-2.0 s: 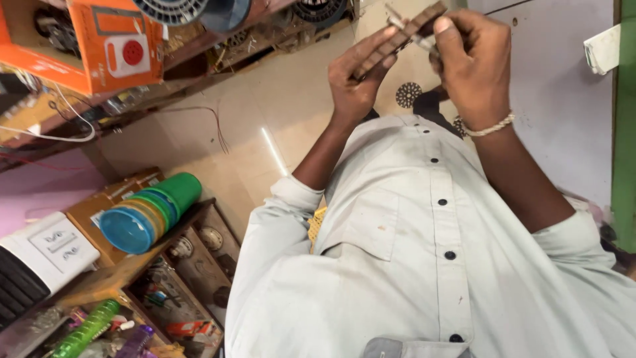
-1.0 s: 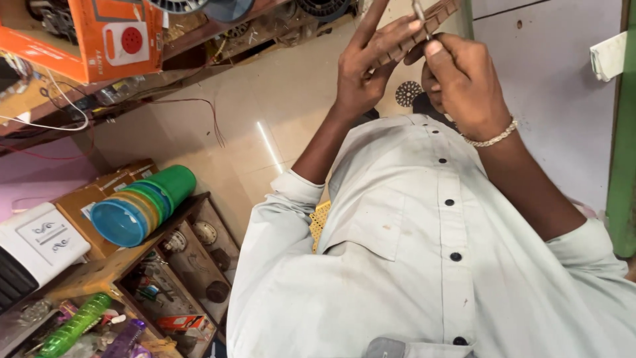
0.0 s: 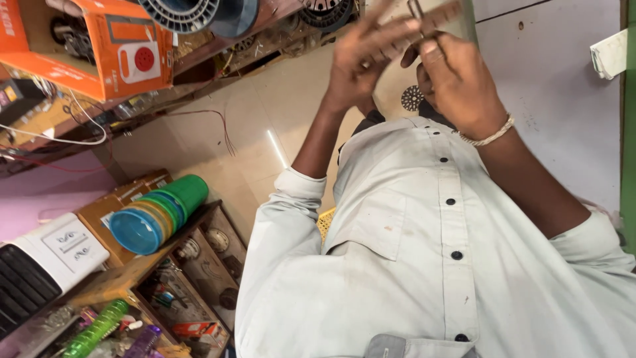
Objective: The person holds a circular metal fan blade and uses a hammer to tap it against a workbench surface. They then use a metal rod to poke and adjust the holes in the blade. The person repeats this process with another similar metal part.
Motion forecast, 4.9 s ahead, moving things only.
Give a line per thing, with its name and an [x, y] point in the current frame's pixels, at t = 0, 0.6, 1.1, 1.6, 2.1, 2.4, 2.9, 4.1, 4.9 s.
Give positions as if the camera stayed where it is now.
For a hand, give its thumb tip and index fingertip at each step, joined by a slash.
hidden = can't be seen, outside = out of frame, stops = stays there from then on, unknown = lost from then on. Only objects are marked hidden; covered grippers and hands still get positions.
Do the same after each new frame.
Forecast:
round slotted metal disc: [409, 33] [436, 24] [419, 4] [472, 29] [465, 40] [469, 44] [478, 45] [457, 46] [466, 42]
metal rod: [421, 25] [446, 40] [625, 9] [547, 9] [547, 17] [549, 15] [564, 23] [544, 18] [596, 3]
left hand: [395, 51]/[412, 24] [420, 37]/[419, 1] [392, 3]/outside [438, 40]/outside [430, 29]/outside [431, 30]/[434, 12] [438, 43]/[453, 10] [432, 26]/outside [435, 49]/[438, 23]
right hand: [428, 39]/[416, 65] [447, 50]/[454, 31] [608, 27]/[615, 17] [511, 26]/[499, 41] [508, 38]/[498, 48] [512, 35]/[504, 46] [518, 45]/[509, 46] [513, 33]/[501, 44] [607, 28]/[557, 36]

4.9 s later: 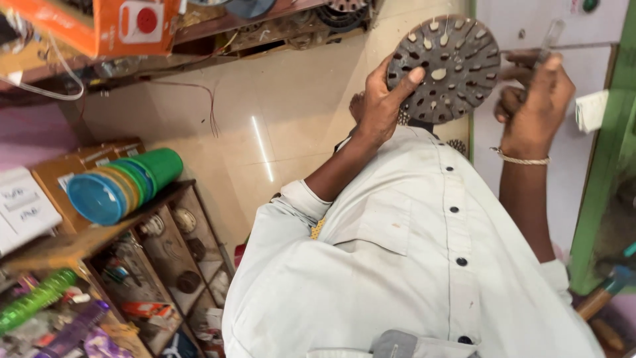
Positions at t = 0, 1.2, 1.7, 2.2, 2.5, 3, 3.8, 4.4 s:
round slotted metal disc: [443, 70] [206, 231] [198, 255] [255, 197] [266, 185] [291, 162] [312, 147] [319, 139]
left hand: [416, 74]/[418, 51] [204, 254]/[192, 234] [191, 273]/[177, 251] [232, 207]/[232, 188] [244, 193]/[245, 175] [270, 167]/[267, 148] [301, 147]/[295, 132] [313, 139]/[310, 136]
right hand: [558, 66]/[518, 70] [398, 57]/[400, 65] unknown

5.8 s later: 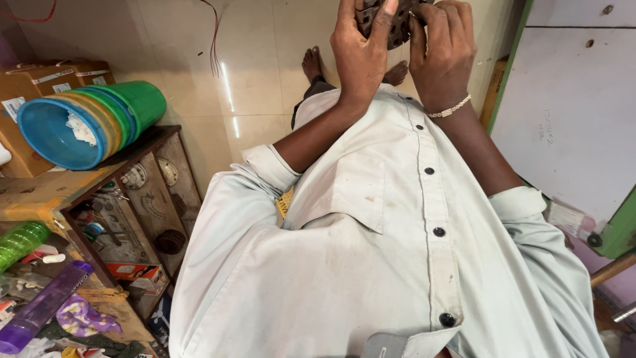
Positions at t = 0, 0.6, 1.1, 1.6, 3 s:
round slotted metal disc: [391, 12] outside hidden hidden outside
left hand: [393, 5]/outside outside outside outside [292, 92]/[295, 88]
right hand: [420, 20]/[422, 11] [484, 0]/[480, 5] [487, 33]/[484, 36] [497, 21]/[498, 22] [527, 52]/[513, 53]

